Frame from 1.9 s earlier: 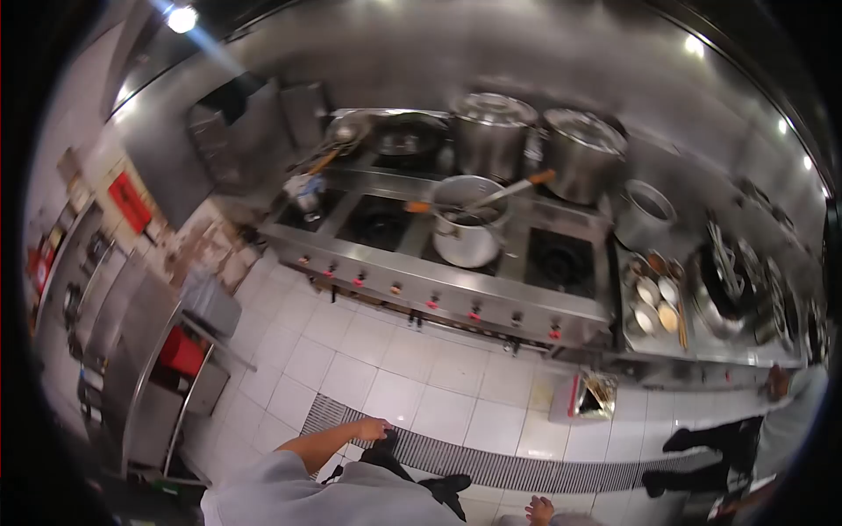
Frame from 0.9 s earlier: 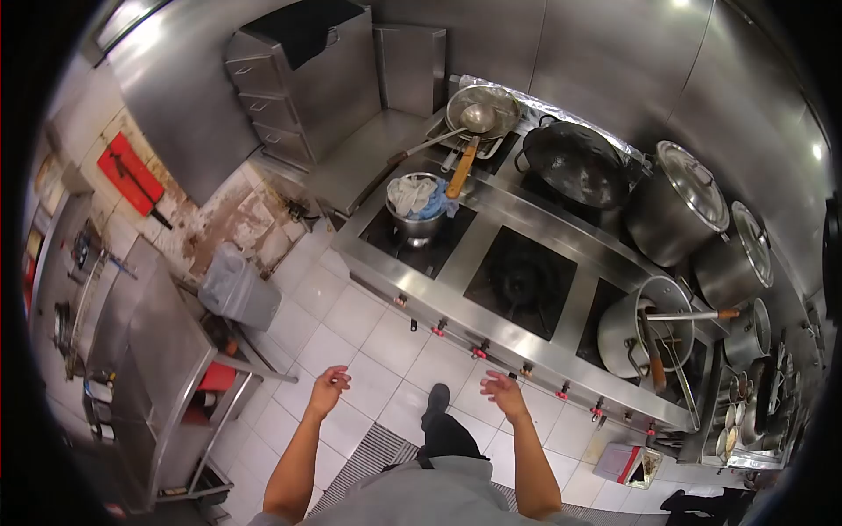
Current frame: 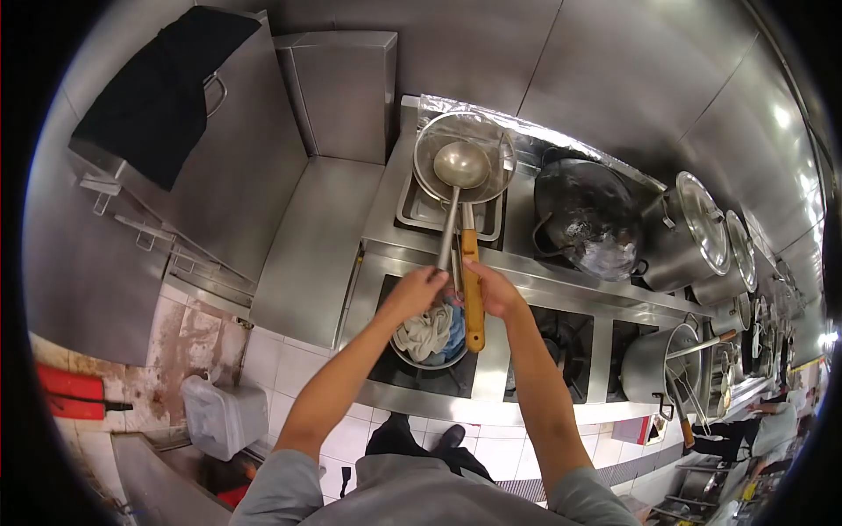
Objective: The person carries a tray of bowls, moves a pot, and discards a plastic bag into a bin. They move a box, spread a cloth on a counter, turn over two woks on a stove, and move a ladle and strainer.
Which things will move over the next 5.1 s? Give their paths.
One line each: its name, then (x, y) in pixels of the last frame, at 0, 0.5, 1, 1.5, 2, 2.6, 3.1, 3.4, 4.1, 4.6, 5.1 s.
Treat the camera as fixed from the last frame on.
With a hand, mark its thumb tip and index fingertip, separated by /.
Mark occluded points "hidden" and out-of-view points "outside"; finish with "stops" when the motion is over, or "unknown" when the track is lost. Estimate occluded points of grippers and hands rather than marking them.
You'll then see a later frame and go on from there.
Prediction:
steel ladle and wire strainers bunch: (463, 181) (456, 179) (438, 193) (345, 414) outside outside outside outside stops
rectangular steel tray: (451, 204) (451, 203) (407, 216) (272, 458) outside outside stops
small steel pot with blue rags: (430, 334) (430, 334) (430, 334) (430, 334) (430, 334) (430, 334) (430, 334) (430, 334) (430, 334) (431, 346) (413, 505)
off-white cloth: (422, 333) (422, 333) (422, 333) (422, 333) (422, 333) (422, 333) (422, 333) (422, 333) (422, 333) (422, 345) (396, 519)
left hand: (442, 273)/(439, 278) (423, 208)/(426, 218) (374, 246)/(371, 243) (277, 517)/(273, 511) outside outside outside unknown
right hand: (467, 259)/(461, 267) (445, 258)/(438, 254) (451, 343)/(455, 313) outside outside outside outside outside (506, 487)/(513, 475) (497, 502)/(505, 490) outside

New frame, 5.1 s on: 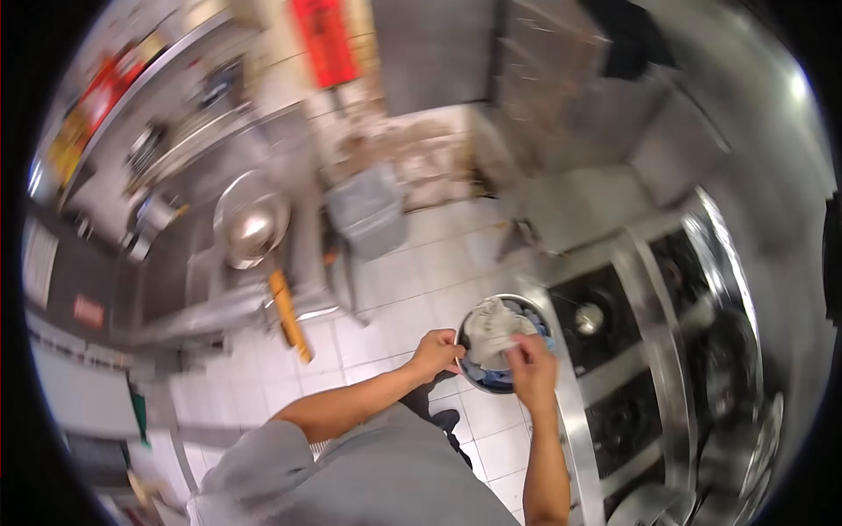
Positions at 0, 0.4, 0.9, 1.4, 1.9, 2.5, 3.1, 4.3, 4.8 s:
small steel pot with blue rags: (505, 346) (308, 341) (174, 290) (203, 272) (204, 248) (204, 248) (204, 248) hidden hidden
off-white cloth: (496, 333) (570, 334) (575, 387) (496, 389) (481, 320) (544, 319) (666, 122) (602, 169) (601, 186)
left hand: (463, 347)/(456, 348) (253, 375)/(252, 366) (161, 314)/(161, 313) (187, 289)/(189, 289) (228, 237)/(230, 231) (584, 241)/(590, 241) (679, 54)/(680, 53) (584, 141)/(592, 141) (642, 158)/(641, 146)
right hand: (517, 350)/(519, 337) (723, 375)/(723, 341) (639, 386)/(653, 370) (567, 392)/(588, 368) (484, 316)/(493, 323) (592, 376)/(610, 362) (718, 125)/(730, 128) (602, 192)/(602, 187) (648, 173)/(651, 176)

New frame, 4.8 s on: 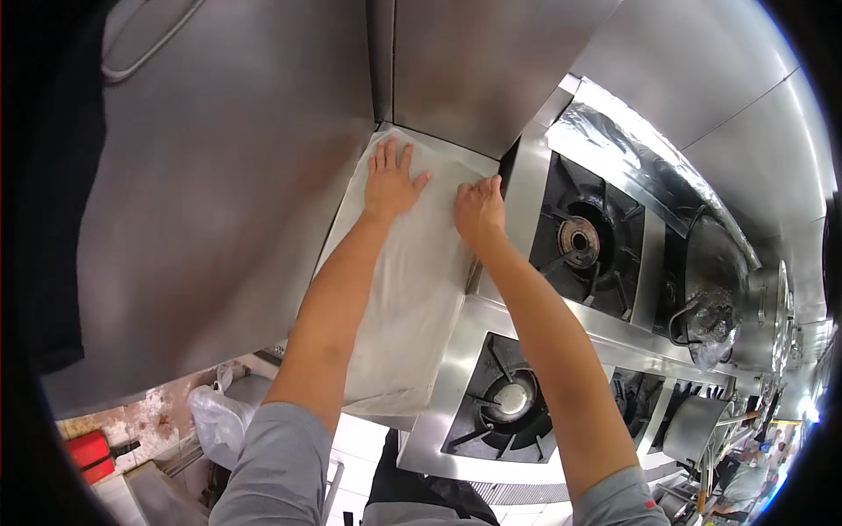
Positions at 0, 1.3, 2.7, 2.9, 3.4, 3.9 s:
off-white cloth: (401, 276) (680, 316) stops
large dark wok: (713, 289) (713, 289) (694, 284) (698, 285) (726, 272) (668, 290)
left hand: (427, 171)/(406, 141) (362, 418)/(336, 374) (709, 324)/(704, 321) (706, 327)/(703, 323) (717, 324)/(712, 318) (677, 163)/(675, 160)
right hand: (464, 197)/(472, 191) (432, 451)/(428, 439) (755, 241)/(741, 256) (761, 240)/(748, 252) (812, 264)/(796, 277) (747, 388)/(762, 371)

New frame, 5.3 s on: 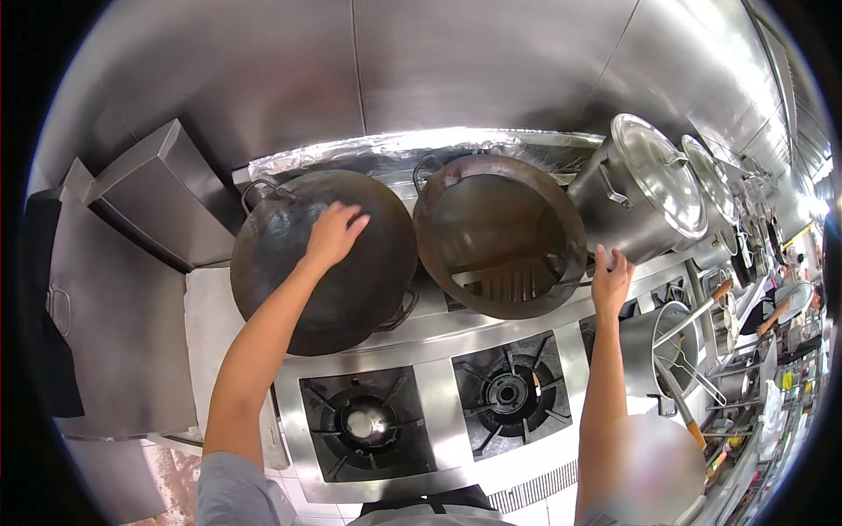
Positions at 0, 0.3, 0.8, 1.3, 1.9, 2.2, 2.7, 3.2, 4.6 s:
brown wok holding oil: (500, 237) (504, 235) (505, 233) (506, 231) (509, 239) (513, 238) (505, 240) (509, 252) (510, 247)
left hand: (369, 226)/(358, 211) (424, 167)/(416, 174) (436, 153)/(432, 161) (424, 170)/(414, 153) (371, 290)/(348, 244) unknown
right hand: (596, 248)/(605, 251) (600, 258)/(592, 268) (603, 265)/(596, 273) (600, 269)/(591, 276) (604, 272)/(591, 282) (607, 272)/(594, 286) (601, 272)/(588, 285) (606, 283)/(593, 298) (606, 283)/(593, 298)

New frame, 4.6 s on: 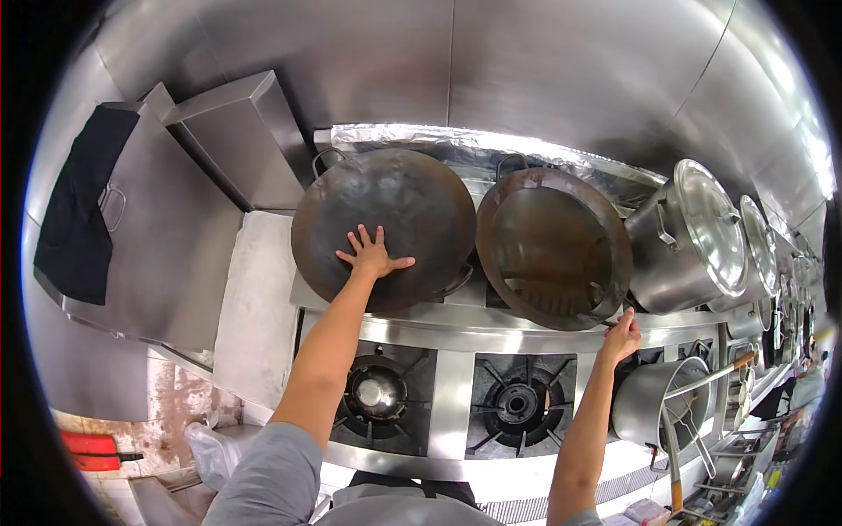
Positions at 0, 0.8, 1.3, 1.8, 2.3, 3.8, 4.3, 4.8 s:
brown wok holding oil: (554, 247) (552, 246) (550, 245) (552, 247) (581, 254) stops
right hand: (633, 304)/(618, 316) (633, 299)/(618, 312) (634, 298)/(619, 312) (633, 303)/(618, 319) (648, 338)/(632, 345) outside outside outside

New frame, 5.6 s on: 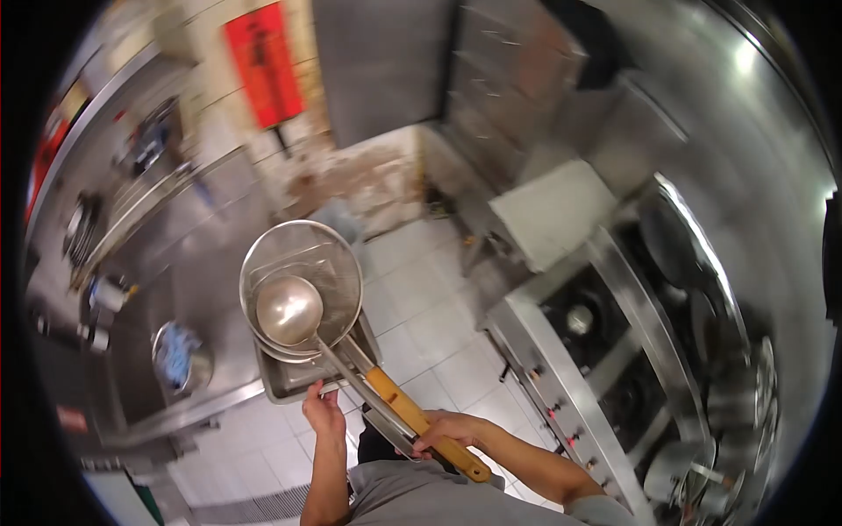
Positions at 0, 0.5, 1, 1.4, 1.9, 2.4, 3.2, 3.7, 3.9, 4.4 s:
steel ladle and wire strainers bunch: (307, 313) (595, 223) (614, 138) (617, 141) (623, 144) (669, 171) hidden hidden hidden hidden
rectangular steel tray: (313, 358) (522, 248) (574, 172) (585, 170) (585, 170) (585, 170) hidden hidden hidden hidden
left hand: (319, 378)/(317, 374) (522, 265)/(517, 264) (570, 171)/(569, 172) (576, 160)/(569, 177) (583, 173)/(571, 181) (644, 182)/(637, 167) (620, 504)/(628, 498) outside outside outside
right hand: (417, 445)/(403, 438) (570, 348)/(562, 340) (584, 195)/(583, 196) (571, 182)/(574, 187) (570, 176)/(583, 180) (620, 339)/(614, 348) outside outside outside outside

